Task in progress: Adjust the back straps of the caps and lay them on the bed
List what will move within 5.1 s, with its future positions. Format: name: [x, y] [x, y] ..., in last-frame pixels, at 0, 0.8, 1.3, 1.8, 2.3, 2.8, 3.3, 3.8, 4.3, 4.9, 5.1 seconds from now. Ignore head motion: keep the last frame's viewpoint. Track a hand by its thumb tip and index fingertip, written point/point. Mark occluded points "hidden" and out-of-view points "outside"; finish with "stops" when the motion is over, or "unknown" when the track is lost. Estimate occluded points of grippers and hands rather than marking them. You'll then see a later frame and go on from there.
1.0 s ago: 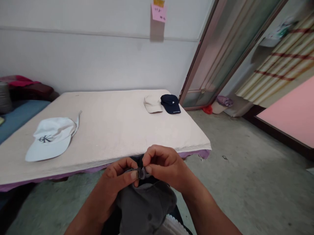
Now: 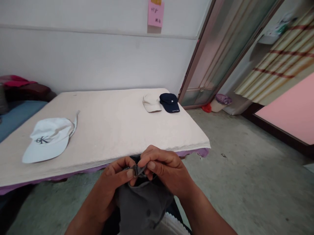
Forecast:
gray baseball cap: [144, 202] [145, 203] [146, 207] [146, 208] [148, 208] [148, 209] [148, 210] [149, 210] [150, 211] [148, 210] [147, 209]
left hand: [138, 169]/[134, 174] [142, 170]/[135, 173] [145, 173]/[139, 174] [148, 172]/[142, 175] [149, 176]/[142, 176] [149, 176]/[142, 176] [148, 177]/[141, 177] [149, 176]/[144, 173] [148, 177]/[146, 178] [145, 177]/[138, 179] [145, 177]/[138, 179]
right hand: [147, 164]/[140, 165] [146, 171]/[142, 169] [151, 173]/[148, 172] [153, 172]/[149, 175] [153, 174]/[149, 174] [151, 180]/[147, 178] [152, 176]/[150, 174] [153, 176]/[149, 174] [153, 176]/[149, 176] [153, 181]/[146, 174] [153, 182]/[146, 173]

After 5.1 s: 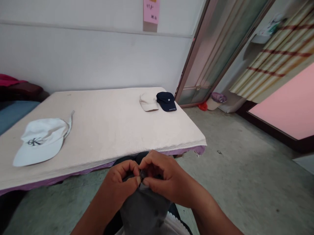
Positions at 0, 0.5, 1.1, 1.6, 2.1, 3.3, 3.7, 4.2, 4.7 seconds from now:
left hand: [141, 177]/[135, 178] [142, 177]/[136, 179] [141, 176]/[135, 177] [142, 177]/[135, 179] [143, 179]/[137, 179] [144, 169]/[137, 177] [139, 167]/[131, 178] [137, 168]/[130, 179] [135, 171]/[130, 180]
right hand: [149, 181]/[142, 173] [151, 182]/[144, 174] [149, 179]/[142, 173] [149, 180]/[144, 175] [150, 182]/[145, 175] [148, 179]/[145, 173] [148, 178]/[146, 173] [146, 179]/[140, 170] [141, 186]/[137, 174]

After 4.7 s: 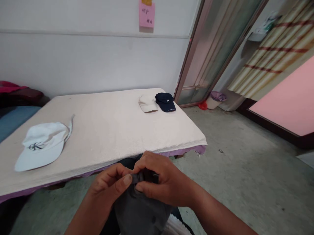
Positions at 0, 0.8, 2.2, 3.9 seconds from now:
gray baseball cap: [142, 211] [121, 233] [142, 222] hidden
left hand: [133, 173]/[128, 182] [108, 182]/[104, 194] [118, 172]/[120, 176] unknown
right hand: [139, 187]/[135, 175] [121, 195]/[109, 188] [142, 166]/[140, 158] unknown

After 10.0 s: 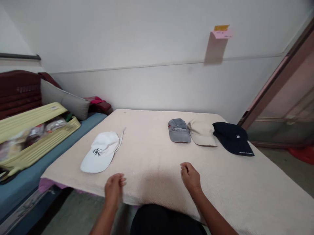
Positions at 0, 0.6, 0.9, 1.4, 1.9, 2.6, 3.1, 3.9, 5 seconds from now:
white CK logo cap: [101, 151] [102, 148] [98, 141] [146, 173] outside outside outside outside outside
left hand: [119, 172]/[121, 172] [91, 162]/[93, 161] [93, 157]/[92, 153] [138, 210]/[133, 192] unknown
right hand: [183, 167]/[181, 166] [183, 168]/[181, 167] [182, 167]/[181, 166] [188, 187]/[168, 184] outside outside unknown

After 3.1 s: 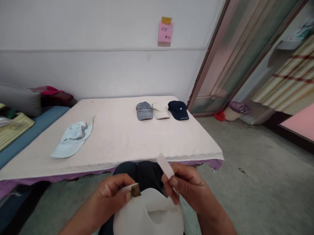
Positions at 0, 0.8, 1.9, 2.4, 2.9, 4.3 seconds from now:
white CK logo cap: [148, 213] [148, 219] [140, 221] [141, 220] [142, 219] [147, 216]
left hand: [134, 188]/[136, 190] [134, 187]/[133, 187] [130, 186]/[129, 186] [134, 188]/[132, 190] stops
right hand: [171, 177]/[166, 181] [158, 183]/[157, 195] [148, 193]/[147, 201] [146, 190]/[145, 196] [144, 191]/[144, 196] [150, 188]/[154, 195]

